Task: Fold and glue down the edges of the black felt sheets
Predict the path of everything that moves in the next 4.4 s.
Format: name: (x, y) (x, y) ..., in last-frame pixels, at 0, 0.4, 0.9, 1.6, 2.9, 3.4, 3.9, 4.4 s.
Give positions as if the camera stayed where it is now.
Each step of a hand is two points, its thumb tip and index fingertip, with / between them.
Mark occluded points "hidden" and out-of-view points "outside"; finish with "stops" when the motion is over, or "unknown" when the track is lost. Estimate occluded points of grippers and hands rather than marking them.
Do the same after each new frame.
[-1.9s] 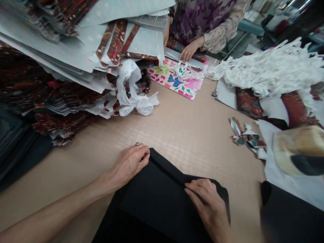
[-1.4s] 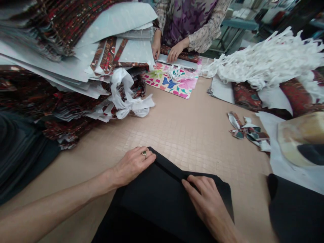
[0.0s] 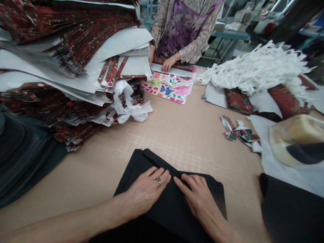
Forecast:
black felt sheet: (165, 200) (173, 202) (177, 203) (179, 199) (184, 195) stops
left hand: (159, 185)/(171, 177) (167, 187)/(180, 181) (171, 190)/(185, 183) (176, 189)/(191, 183) (215, 191)/(219, 192) (236, 199)/(234, 204) (233, 198)/(235, 201) (219, 191)/(215, 197)
right hand: (187, 188)/(176, 177) (197, 185)/(189, 183) (214, 190)/(204, 186) (236, 199)/(223, 189) (239, 206)/(245, 188) (242, 201)/(237, 198) (251, 201)/(236, 194) (242, 194)/(235, 200)

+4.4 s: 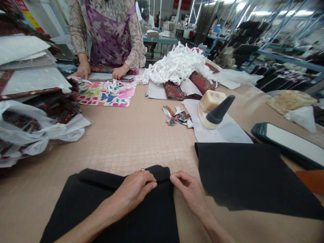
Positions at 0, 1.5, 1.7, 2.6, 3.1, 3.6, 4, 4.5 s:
black felt sheet: (120, 207) (91, 228) (93, 222) (72, 228) (77, 237) (74, 227) (65, 224) (58, 222)
left hand: (156, 184)/(155, 191) (74, 197)/(79, 186) (80, 191)/(81, 188) (46, 211)/(52, 221) (45, 215)/(48, 209) (65, 197)/(69, 188) (61, 192)/(70, 192) (60, 190)/(69, 193)
right hand: (171, 176)/(171, 183) (114, 220)/(106, 205) (103, 209)/(100, 197) (78, 194)/(82, 200) (111, 213)/(104, 204) unknown

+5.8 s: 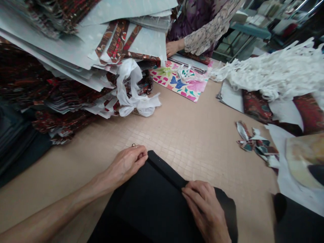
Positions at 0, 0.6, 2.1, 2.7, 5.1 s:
black felt sheet: (162, 204) (160, 207) (167, 212) (167, 210) (165, 197)
left hand: (145, 157)/(145, 161) (146, 156)/(145, 161) (160, 197)/(172, 180) (172, 211)/(181, 188) (113, 164)/(114, 148)
right hand: (188, 194)/(182, 191) (190, 197)/(183, 194) (196, 208)/(182, 195) (196, 209)/(181, 195) unknown

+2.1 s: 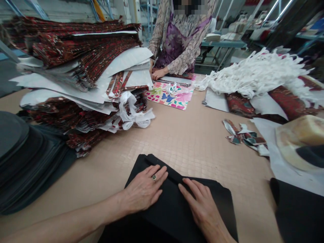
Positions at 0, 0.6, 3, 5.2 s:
black felt sheet: (170, 206) (169, 204) (167, 193) (177, 209)
left hand: (160, 189)/(168, 174) (169, 197)/(174, 177) (122, 166)/(122, 155) (151, 184)/(162, 176)

